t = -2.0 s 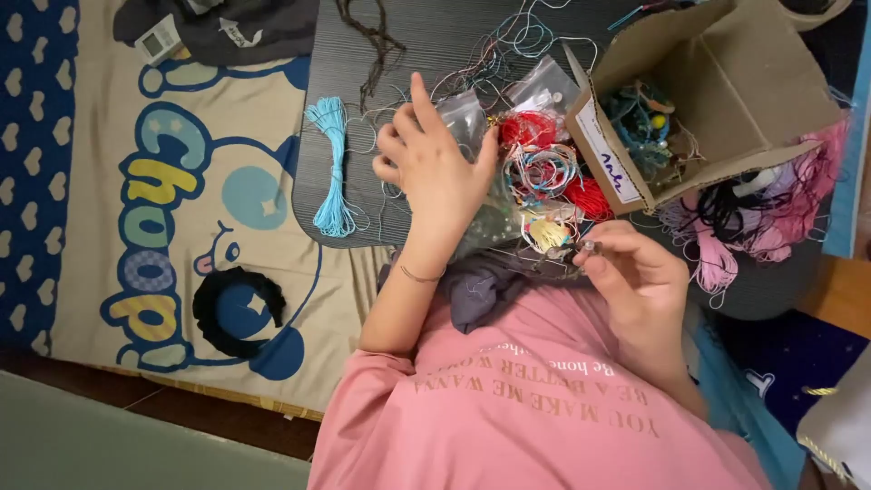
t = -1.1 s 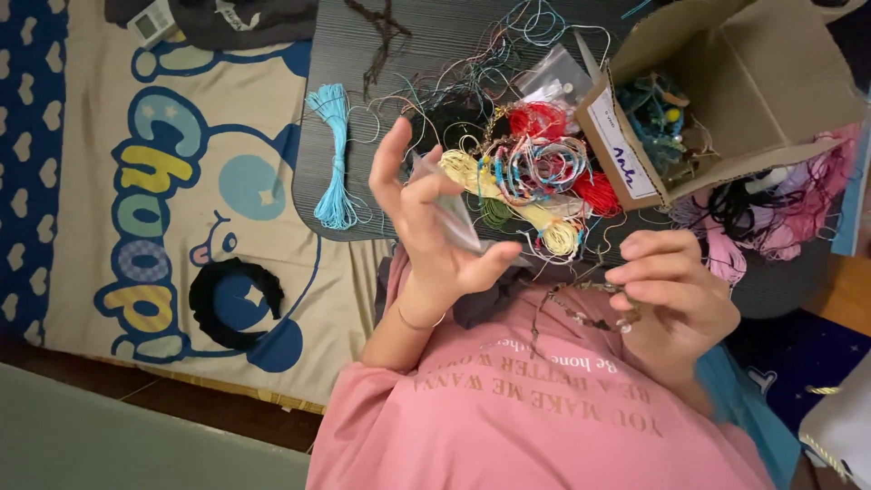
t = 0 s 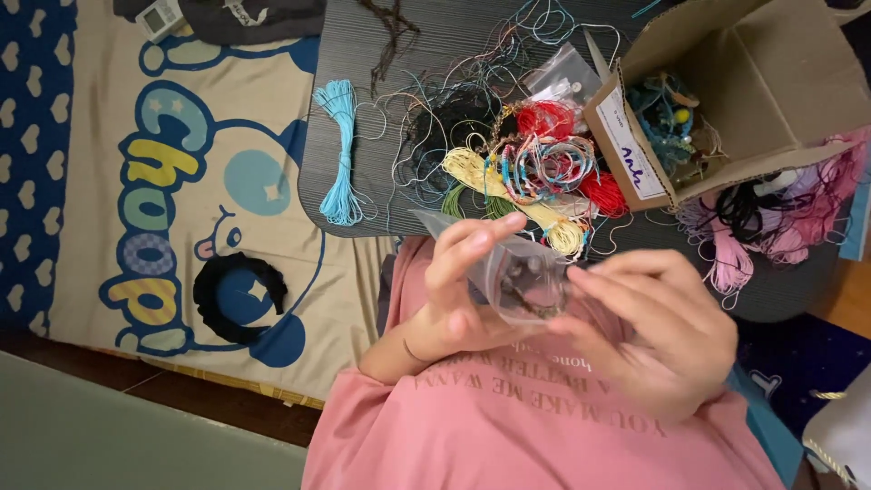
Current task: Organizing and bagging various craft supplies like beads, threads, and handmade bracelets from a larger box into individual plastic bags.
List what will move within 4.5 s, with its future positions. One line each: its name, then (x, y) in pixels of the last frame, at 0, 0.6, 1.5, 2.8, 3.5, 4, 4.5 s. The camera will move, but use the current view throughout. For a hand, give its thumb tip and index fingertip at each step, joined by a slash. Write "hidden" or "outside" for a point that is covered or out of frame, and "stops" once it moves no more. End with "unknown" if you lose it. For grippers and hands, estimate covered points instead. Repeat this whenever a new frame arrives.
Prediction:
clear zip bag: (506, 269) (404, 261) (408, 261) (383, 263) (453, 270) (489, 285) (505, 302)
brown cord bracelet with beads: (531, 286) (435, 257) (448, 246) (414, 272) (440, 266) (463, 283) (487, 301)
multicolored braided bracelet: hidden hidden hidden hidden (714, 73) (665, 153) (509, 291)
left hand: (568, 314)/(470, 317) (473, 327)/(254, 266) (448, 343)/(259, 262) (381, 269)/(317, 187) (487, 364)/(441, 204) (498, 394)/(498, 201) (434, 340)/(587, 214)
right hand: (548, 319)/(578, 272) (747, 403)/(632, 306) (564, 210)/(555, 202) (809, 73)/(802, 41) (755, 69)/(741, 53) (717, 157)/(679, 124) (559, 305)/(518, 262)

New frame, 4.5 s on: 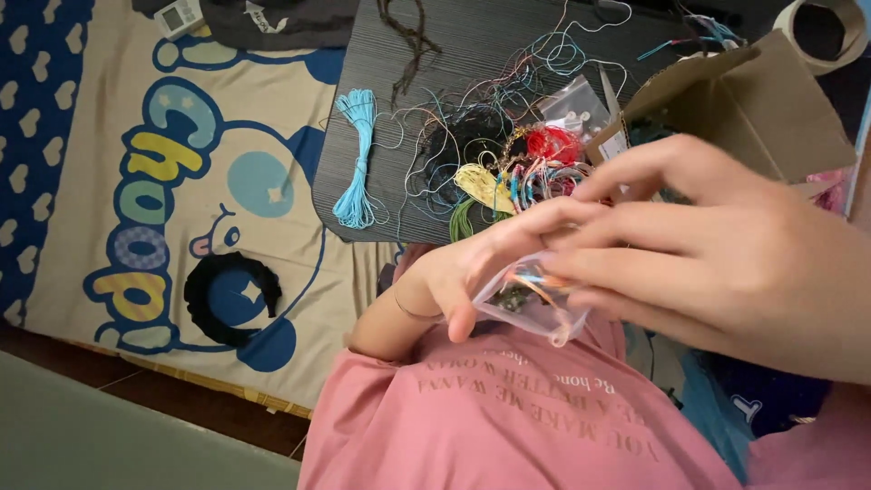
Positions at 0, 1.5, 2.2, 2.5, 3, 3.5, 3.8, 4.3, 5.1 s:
clear zip bag: (528, 299) (527, 272) (540, 282) (550, 297) (538, 294) (530, 292) (533, 291) (535, 289) (561, 287)
blue braided bracelet: hidden (695, 144) (546, 282) (553, 268) (551, 283) (518, 279) (532, 285) (531, 278) (535, 292)
left hand: (461, 331)/(605, 224) (467, 333)/(564, 211) (495, 303)/(624, 215) (489, 328)/(613, 233) (492, 316)/(617, 233) (492, 301)/(598, 223) (482, 326)/(597, 208) (518, 313)/(598, 237) (505, 329)/(605, 269)
right hand: (586, 300)/(549, 260) (715, 143)/(723, 118) (583, 292)/(594, 304) (617, 282)/(584, 246) (609, 288)/(570, 266) (560, 334)/(542, 276) (558, 311)/(592, 304) (547, 345)/(542, 292) (580, 286)/(558, 280)

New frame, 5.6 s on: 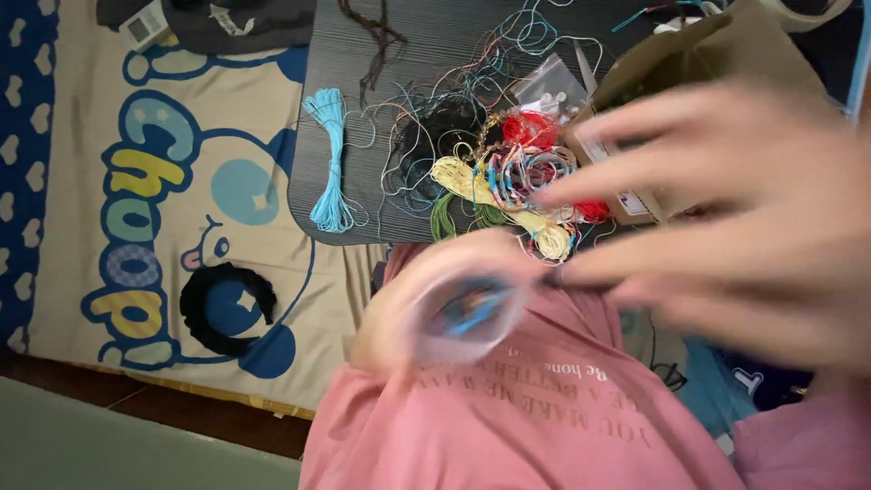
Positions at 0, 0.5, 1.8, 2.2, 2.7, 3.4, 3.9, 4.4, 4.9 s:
clear zip bag: (470, 310) (487, 304) (526, 322) (466, 294) (502, 280) (514, 298) (535, 297) (442, 291) (496, 254)
multicolored braided bracelet: (472, 299) (480, 294) (525, 323) hidden hidden hidden hidden hidden hidden
blue braided bracelet: (471, 316) (489, 305) (525, 315) (456, 291) (499, 282) hidden hidden (441, 286) (456, 240)
green beaded bracelet: hidden hidden (603, 219) (572, 258) (584, 252) (509, 290) (542, 297) (575, 260) (559, 235)
left hand: (532, 315)/(617, 224) (449, 385)/(543, 250) (456, 383)/(588, 298) (369, 298)/(533, 295) (443, 320)/(576, 233) (468, 347)/(575, 269) (518, 328)/(597, 265) (411, 312)/(493, 253) (497, 205)/(526, 172)
right hand: (603, 269)/(572, 236) (667, 158)/(650, 132) (633, 209)/(649, 197) (596, 267)/(564, 235) (653, 268)/(603, 219) (571, 288)/(542, 274) (581, 319)/(598, 307) (624, 220)/(590, 219) (589, 213)/(562, 208)

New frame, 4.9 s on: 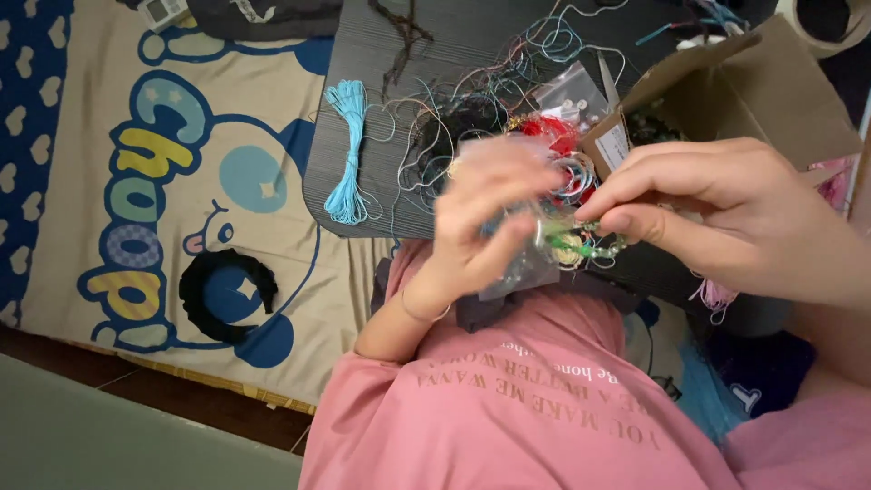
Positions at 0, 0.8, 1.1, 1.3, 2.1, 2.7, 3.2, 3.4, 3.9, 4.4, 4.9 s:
clear zip bag: (520, 256) (505, 183) stops
blue braided bracelet: (478, 244) (495, 180) stops
green beaded bracelet: (580, 241) (585, 244) (574, 243) (563, 244) (563, 236) (574, 258) (568, 242) (551, 226) (550, 243) (579, 261) (617, 250)
left hand: (520, 208)/(549, 176) (553, 240)/(566, 234) (533, 222)/(544, 232) (530, 216)/(541, 225) (521, 199)/(539, 204) (559, 276)/(568, 258) (564, 265)/(564, 256) (545, 248)/(542, 243) (522, 234)/(493, 226) (578, 266)/(576, 249) (488, 176)/(428, 139)
right hand: (612, 220)/(584, 215) (629, 231)/(609, 205) (629, 242)/(607, 218) (630, 242)/(608, 220) (634, 253)/(613, 239) (605, 243)/(594, 237) (599, 246)/(586, 226) (576, 286)/(575, 236) (573, 261)/(574, 248) (597, 284)/(590, 260) (666, 257)/(652, 250)

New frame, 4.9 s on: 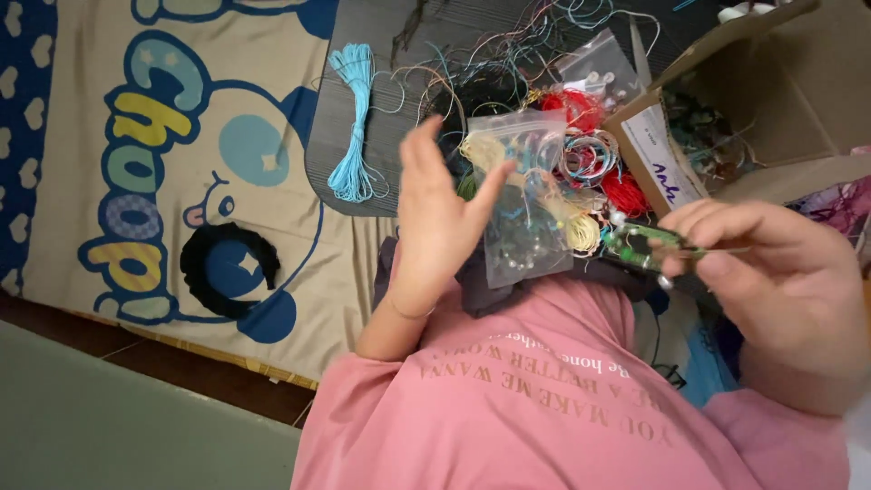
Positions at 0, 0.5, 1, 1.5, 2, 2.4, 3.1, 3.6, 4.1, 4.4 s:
clear zip bag: (521, 199) (534, 198) (552, 264) (546, 281) (543, 287) (546, 290) (550, 285) (566, 320) (567, 330) (564, 316)
blue braided bracelet: (514, 193) (523, 191) (540, 270) (527, 284) (516, 295) (525, 291) hidden hidden hidden hidden
green beaded bracelet: (645, 248) (630, 251) (654, 254) (612, 270) (588, 281) (591, 297) (600, 285) (566, 332) stops
left hand: (507, 161)/(443, 119) (509, 157)/(485, 145) (523, 280)/(513, 271) (497, 282)/(617, 219) (480, 330)/(596, 247) (482, 336)/(594, 249) (500, 325)/(594, 272) (521, 372)/(600, 303) (537, 388)/(617, 291) (545, 387)/(613, 274)
right hand: (700, 259)/(684, 250) (677, 274)/(660, 272) (711, 244)/(688, 240) (657, 258)/(634, 257) (616, 351)/(598, 329) (610, 284)/(598, 246) (636, 298)/(633, 262) (595, 329)/(569, 301) (584, 416)/(567, 325) (568, 389)/(567, 310)

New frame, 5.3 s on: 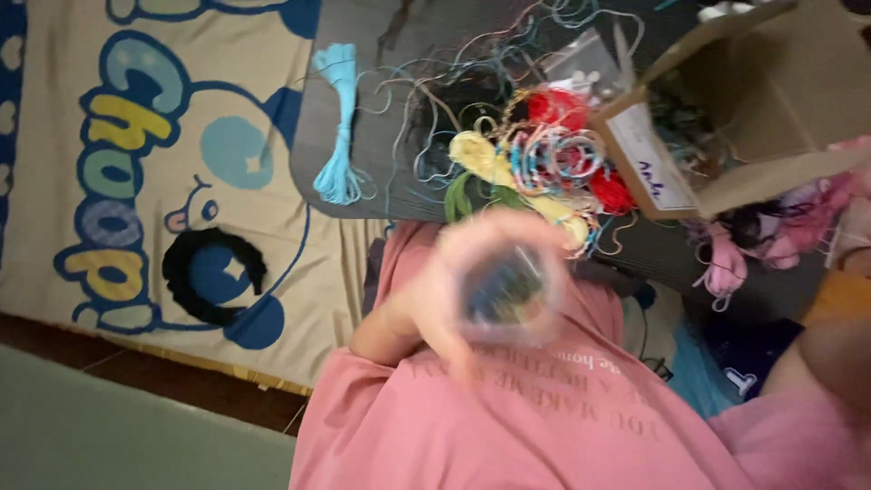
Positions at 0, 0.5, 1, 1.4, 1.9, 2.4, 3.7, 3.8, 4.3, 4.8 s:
clear zip bag: (506, 290) (551, 276) (546, 299) (538, 325) (465, 292) (414, 261) (334, 258) (344, 259) (392, 259) (555, 276)
blue braided bracelet: (485, 290) hidden hidden hidden (445, 291) (410, 268) hidden hidden (390, 275) hidden
green beaded bracelet: (514, 290) hidden hidden hidden (471, 288) (429, 262) (386, 245) (399, 245) (446, 253) (541, 279)
dark cord bracelet with round charm: hidden hidden hidden hidden hidden hidden hidden (755, 106) (816, 89) (647, 289)
open cardboard box: (735, 109) (735, 109) (735, 109) (735, 109) (741, 127) (728, 111) (747, 115) stops
left hand: (468, 404)/(577, 265) (530, 258)/(630, 231) (589, 244)/(631, 255) (599, 289)/(649, 276) (421, 365)/(535, 259) (360, 348)/(457, 222) (233, 352)/(327, 212) (246, 349)/(343, 211) (314, 332)/(420, 214) (512, 346)/(631, 245)
right hand: (757, 344)/(741, 264) (590, 348)/(582, 266) (613, 363)/(603, 343) (619, 376)/(573, 338) (739, 149)/(740, 153) (626, 236)/(666, 175) (738, 123)/(719, 92) (766, 110)/(742, 66) (848, 110)/(836, 25) (753, 301)/(686, 260)

